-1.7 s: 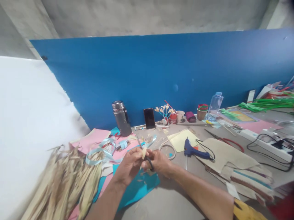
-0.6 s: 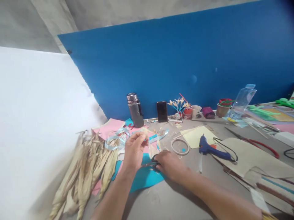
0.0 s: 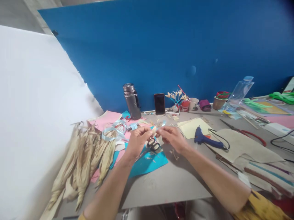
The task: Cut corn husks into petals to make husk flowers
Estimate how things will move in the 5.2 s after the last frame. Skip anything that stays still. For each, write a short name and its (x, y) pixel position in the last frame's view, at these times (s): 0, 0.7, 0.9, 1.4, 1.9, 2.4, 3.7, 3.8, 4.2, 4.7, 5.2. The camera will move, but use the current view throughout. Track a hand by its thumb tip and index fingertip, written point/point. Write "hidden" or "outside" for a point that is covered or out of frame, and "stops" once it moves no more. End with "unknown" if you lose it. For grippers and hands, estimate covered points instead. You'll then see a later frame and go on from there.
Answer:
black-handled scissors: (151, 148) (151, 148) (151, 148) (151, 148) (151, 148) (151, 148) (151, 148) (151, 148) (147, 150) (153, 139) (155, 132)
small corn husk petal piece: (154, 130) (156, 130) (156, 129) (155, 131) (155, 129) (155, 128) (144, 123) (143, 124) (142, 124) (136, 117) (147, 122)
left hand: (154, 131)/(153, 136) (158, 133)/(155, 134) (157, 133)/(155, 134) (156, 133)/(154, 136) (154, 131)/(151, 134) (154, 131)/(151, 133) (147, 126)/(143, 124) (146, 126)/(142, 124) (144, 125)/(142, 124) (136, 118)/(135, 121) (147, 123)/(146, 126)
right hand: (157, 133)/(157, 139) (160, 130)/(161, 134) (159, 131)/(162, 136) (157, 132)/(158, 136) (159, 130)/(159, 132) (159, 130)/(159, 132) (164, 135)/(162, 133) (162, 137)/(160, 136) (154, 146)/(153, 146) (155, 139)/(153, 139) (152, 142)/(158, 148)

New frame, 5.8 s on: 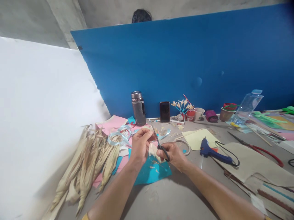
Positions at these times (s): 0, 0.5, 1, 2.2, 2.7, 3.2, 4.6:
black-handled scissors: (159, 145) (175, 138) (171, 137) (172, 136) (164, 147) (164, 147) (180, 136)
small corn husk petal piece: (152, 131) (158, 134) (157, 131) (159, 137) (153, 134) (152, 134) (161, 141)
right hand: (155, 153)/(162, 160) (165, 140)/(162, 138) (164, 140)/(161, 147) (162, 143)/(164, 149) (159, 153)/(165, 162) (159, 153)/(166, 162) (166, 143)/(167, 142)

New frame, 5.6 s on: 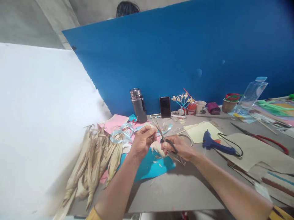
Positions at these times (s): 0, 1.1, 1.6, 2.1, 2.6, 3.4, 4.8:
black-handled scissors: (164, 139) (174, 129) (174, 129) (166, 135) (163, 140) stops
small corn husk petal piece: (154, 130) (161, 132) (164, 133) (159, 133) (155, 130) stops
left hand: (156, 129)/(153, 132) (159, 133)/(158, 134) (164, 134)/(163, 138) (159, 131)/(158, 136) (156, 131)/(155, 134) stops
right hand: (162, 145)/(165, 153) (165, 134)/(166, 136) (164, 137)/(167, 135) (163, 138)/(164, 146) (162, 144)/(165, 154) (160, 147)/(168, 156) (159, 147)/(167, 155)

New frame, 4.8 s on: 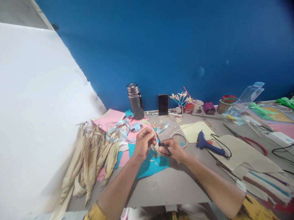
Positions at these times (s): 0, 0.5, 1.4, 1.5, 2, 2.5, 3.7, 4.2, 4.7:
black-handled scissors: (160, 143) (161, 143) (171, 133) (171, 133) (173, 130) (178, 127) (173, 131) (171, 129) (163, 139)
small corn husk petal piece: (154, 133) (155, 134) (162, 135) (162, 135) (163, 136) (162, 135) (164, 140) (160, 133) (163, 138)
left hand: (155, 133)/(152, 136) (156, 133)/(152, 136) (162, 137)/(160, 138) (162, 137)/(159, 139) (164, 138)/(161, 141) (164, 139)/(161, 140) (161, 138)/(160, 142) (160, 134)/(157, 134) (165, 139)/(163, 141)
right hand: (157, 149)/(164, 155) (156, 149)/(165, 155) (162, 139)/(165, 137) (162, 139)/(164, 137) (165, 136)/(165, 134) (169, 133)/(171, 132) (166, 139)/(167, 137) (164, 134)/(166, 137) (159, 148)/(162, 149)

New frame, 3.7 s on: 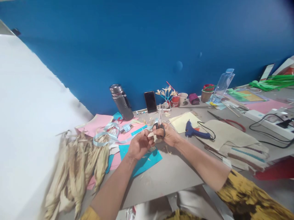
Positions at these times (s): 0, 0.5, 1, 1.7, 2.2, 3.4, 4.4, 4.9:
black-handled scissors: (159, 124) (158, 123) (151, 134) (158, 124) (157, 125) (149, 137) (149, 133) (148, 136)
small corn husk petal piece: (152, 134) (147, 128) (150, 133) (147, 128) (148, 131) (144, 132) (147, 131) (147, 132)
left hand: (148, 132)/(148, 137) (146, 129)/(144, 130) (152, 133)/(152, 135) (149, 132)/(146, 133) (150, 132)/(148, 134) (143, 128)/(143, 130) (149, 132)/(148, 134) (148, 134)/(148, 135)
right hand: (153, 133)/(154, 132) (152, 129)/(155, 131) (147, 143)/(152, 144) (150, 133)/(152, 129) (150, 134)/(153, 130) (143, 142)/(150, 148) (145, 142)/(149, 142) (147, 146)/(151, 143)

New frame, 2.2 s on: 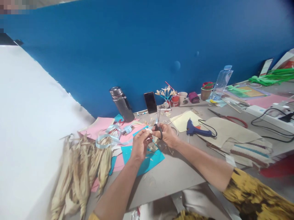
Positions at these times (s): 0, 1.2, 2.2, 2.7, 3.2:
black-handled scissors: (158, 125) (150, 137) (150, 133) (149, 136) (148, 136)
left hand: (151, 132)/(149, 135) (143, 128)/(144, 131) (150, 132)/(149, 134) (148, 134)/(149, 135) (148, 135)/(148, 138)
right hand: (151, 134)/(154, 130) (144, 142)/(152, 148) (146, 142)/(150, 142) (149, 146)/(153, 143) (146, 147)/(153, 145)

